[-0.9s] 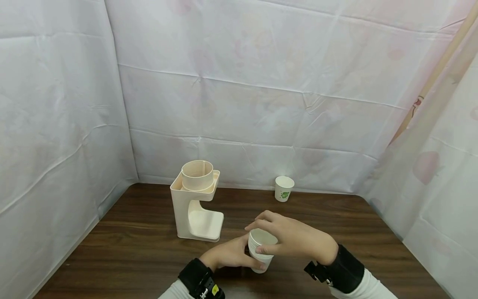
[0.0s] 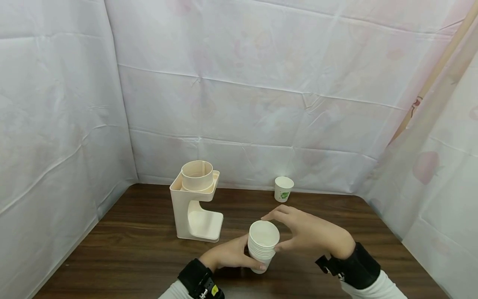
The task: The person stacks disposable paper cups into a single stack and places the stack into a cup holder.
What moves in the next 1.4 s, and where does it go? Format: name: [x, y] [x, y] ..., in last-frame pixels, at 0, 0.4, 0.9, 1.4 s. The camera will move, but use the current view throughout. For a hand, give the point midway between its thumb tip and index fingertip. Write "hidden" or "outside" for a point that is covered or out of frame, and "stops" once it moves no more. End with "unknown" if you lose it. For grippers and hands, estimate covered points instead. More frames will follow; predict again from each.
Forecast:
right hand: [269, 238] [273, 235] [275, 220] [276, 206]

